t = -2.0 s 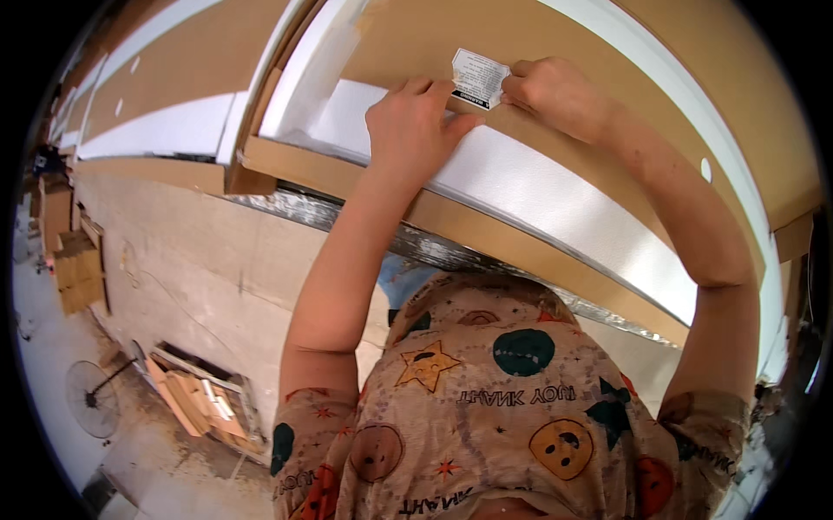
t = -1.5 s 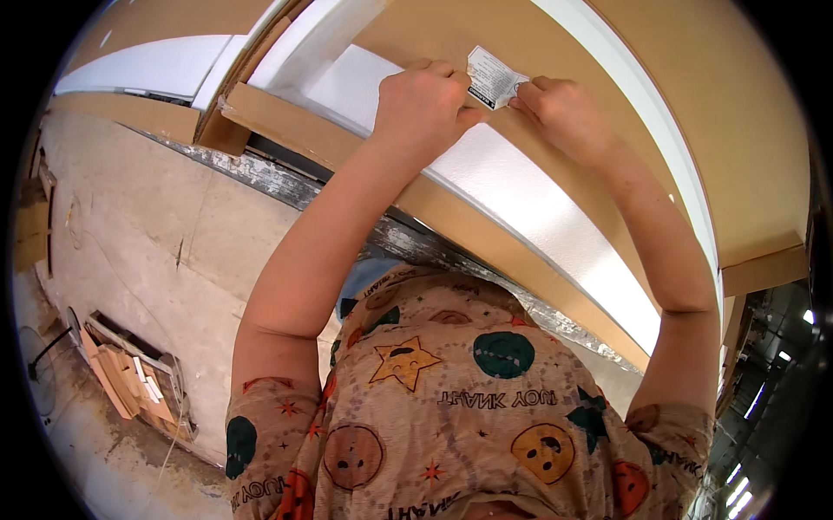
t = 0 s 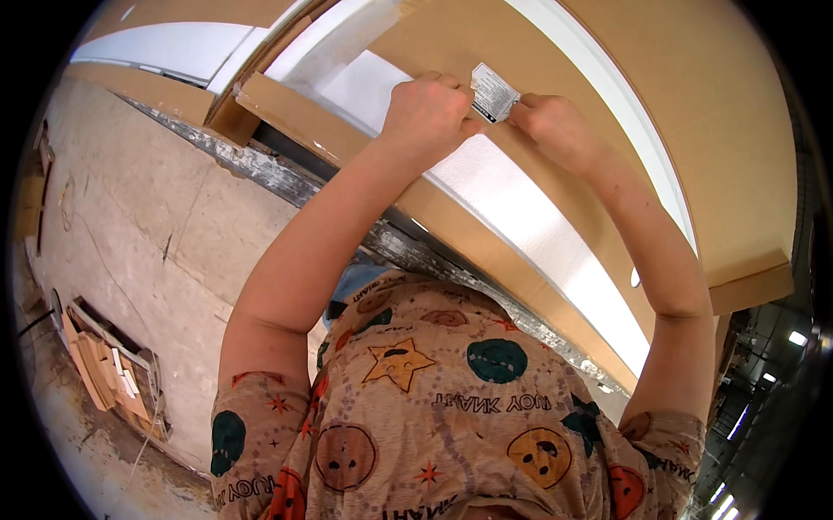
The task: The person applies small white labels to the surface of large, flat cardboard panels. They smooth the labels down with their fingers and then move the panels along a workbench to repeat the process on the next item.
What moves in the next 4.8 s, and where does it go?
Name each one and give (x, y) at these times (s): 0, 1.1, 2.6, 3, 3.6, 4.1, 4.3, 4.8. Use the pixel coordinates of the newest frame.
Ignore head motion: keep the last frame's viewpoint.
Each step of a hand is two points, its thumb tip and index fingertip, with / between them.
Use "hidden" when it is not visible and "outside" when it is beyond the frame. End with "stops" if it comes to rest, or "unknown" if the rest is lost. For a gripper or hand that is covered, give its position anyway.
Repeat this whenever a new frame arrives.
small white printed label: (492, 92) (490, 92) (470, 85) (467, 83) (483, 88) (510, 98) (513, 102) (534, 110)
left hand: (476, 127)/(464, 101) (478, 124)/(467, 93) (468, 107)/(459, 94) (463, 110)/(447, 94) (477, 119)/(469, 104) (502, 129)/(494, 122) (508, 132)/(500, 128) (527, 140)/(519, 135)
right hand: (523, 127)/(521, 121) (524, 121)/(526, 104) (529, 128)/(529, 123) (521, 124)/(521, 121) (504, 124)/(511, 123) (531, 137)/(538, 139) (534, 142)/(540, 145) (550, 146)/(559, 149)

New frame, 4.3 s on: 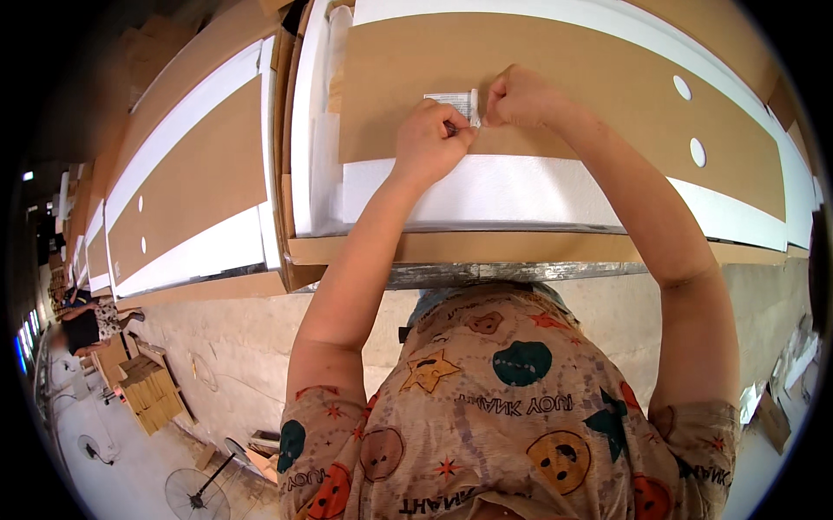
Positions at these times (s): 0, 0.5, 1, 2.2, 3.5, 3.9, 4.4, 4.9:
small white printed label: (454, 107) (473, 97) (473, 91) (467, 89) (455, 96) (444, 101) (447, 98) (439, 104)
left hand: (472, 133)/(463, 134) (490, 125)/(481, 126) (491, 121)/(481, 121) (485, 116)/(476, 116) (455, 112)/(440, 93) (433, 138)/(424, 121) (449, 140)/(426, 113) (450, 142)/(426, 113)
right hand: (497, 121)/(503, 118) (510, 113)/(519, 109) (516, 109)/(520, 106) (507, 103)/(513, 101) (484, 102)/(464, 92) (478, 118)/(467, 113) (475, 107)/(475, 104) (470, 119)/(459, 109)

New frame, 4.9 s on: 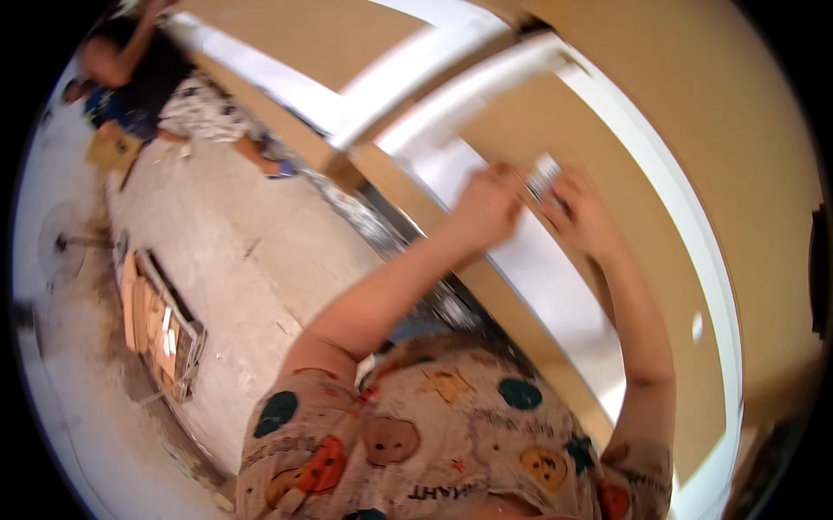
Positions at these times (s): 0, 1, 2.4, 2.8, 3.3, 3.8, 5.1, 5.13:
small white printed label: (541, 179) (525, 168) (534, 171) (537, 177) (546, 182) (554, 197) (524, 185) (534, 188)
left hand: (520, 208)/(529, 175) (499, 199)/(503, 165) (501, 198)/(503, 165) (502, 199)/(506, 169) (503, 176)/(508, 163) (541, 198)/(546, 192) (490, 159)/(496, 161) (482, 163)/(489, 167)
right hand: (548, 208)/(549, 196) (530, 182)/(537, 182) (544, 168)/(545, 175) (543, 167)/(550, 177) (547, 163)/(554, 165) (548, 225)/(558, 204) (500, 181)/(506, 185) (495, 190)/(501, 194)

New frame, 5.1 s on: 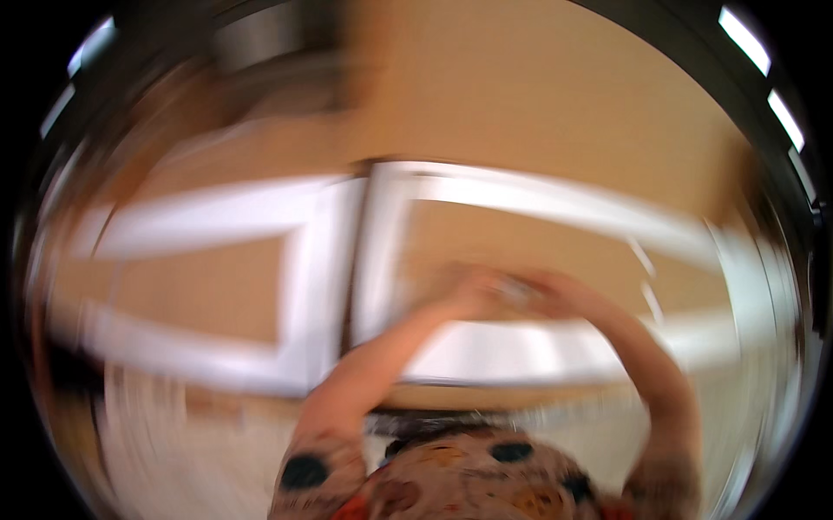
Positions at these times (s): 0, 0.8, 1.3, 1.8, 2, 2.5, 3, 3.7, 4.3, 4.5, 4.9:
small white printed label: (513, 289) (528, 264) (527, 277) (530, 282) (530, 282) (529, 284) (528, 279) (526, 276) (532, 273) (529, 276) (524, 277)
left hand: (466, 303)/(468, 299) (528, 274)/(520, 272) (524, 291)/(524, 274) (526, 291)/(523, 281) (525, 293)/(523, 284) (525, 292)/(526, 280) (524, 284)/(522, 278) (521, 283)/(520, 275) (529, 289)/(528, 278) stops
right hand: (491, 315)/(495, 313) (565, 257)/(561, 245) (564, 307)/(562, 276) (548, 294)/(549, 289) (551, 293)/(548, 292) (543, 298)/(543, 289) (545, 287)/(542, 280) (541, 286)/(542, 283) (549, 285)/(542, 283) (547, 280)/(546, 281) (539, 284)/(542, 283)

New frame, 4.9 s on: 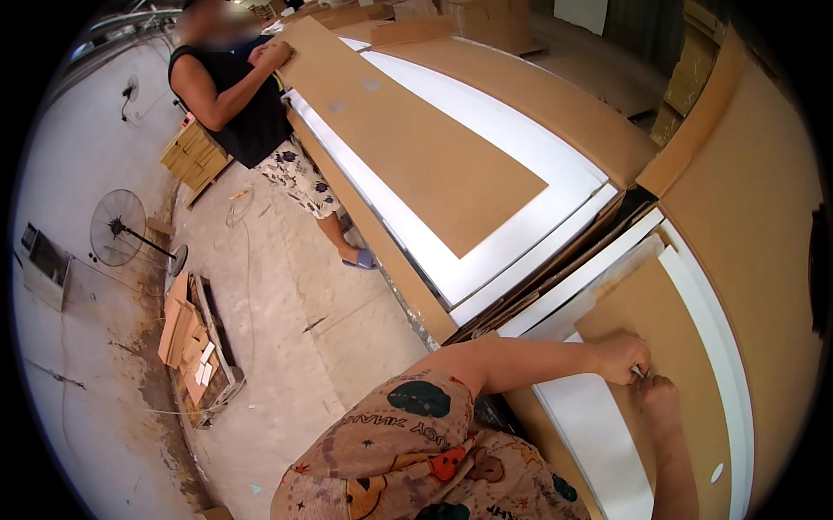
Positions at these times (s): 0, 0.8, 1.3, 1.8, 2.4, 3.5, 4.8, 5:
small white printed label: (639, 373) (636, 363) (641, 371) (641, 367) (644, 369) (638, 352) (594, 292) (493, 284)
left hand: (632, 381)/(638, 374) (620, 367)/(620, 364) (622, 363)/(624, 356) (636, 358)/(641, 345) (636, 370)/(641, 364) (639, 356)/(635, 349) (594, 275)/(596, 269) (476, 266)/(484, 253)
right hand: (643, 389)/(646, 390) (633, 383)/(640, 381) (641, 381)/(650, 372) (660, 365)/(653, 359) (675, 383)/(670, 381) (669, 381)/(663, 379) (667, 376)/(663, 375) (674, 382)/(670, 380)

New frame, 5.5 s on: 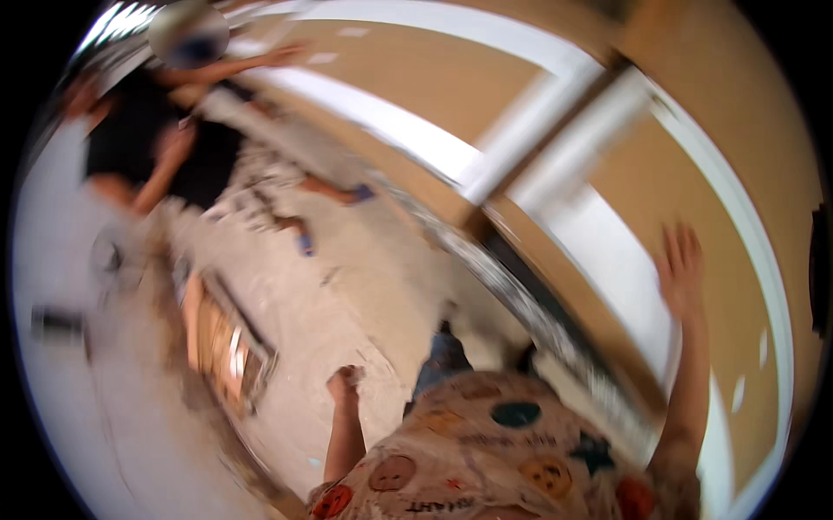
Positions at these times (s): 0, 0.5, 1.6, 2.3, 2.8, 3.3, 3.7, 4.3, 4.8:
long brown panel with two holes: (703, 266) (726, 291) (765, 264) (737, 420) (691, 370) (718, 302) (706, 302) hidden hidden
white foam sheet: (625, 286) (625, 286) (625, 286) hidden (807, 265) (787, 208) (760, 234) (705, 267) (730, 279)
left hand: (347, 371)/(349, 367) (336, 290)/(335, 286) (541, 241)/(588, 186) unknown
right hand: (658, 256)/(661, 231) (673, 292)/(677, 272) (783, 314)/(788, 289) (696, 517)/(724, 509) (648, 434)/(672, 421) (703, 345)/(723, 313) (687, 383)/(692, 357) (699, 309)/(720, 296) (715, 240)/(722, 240)

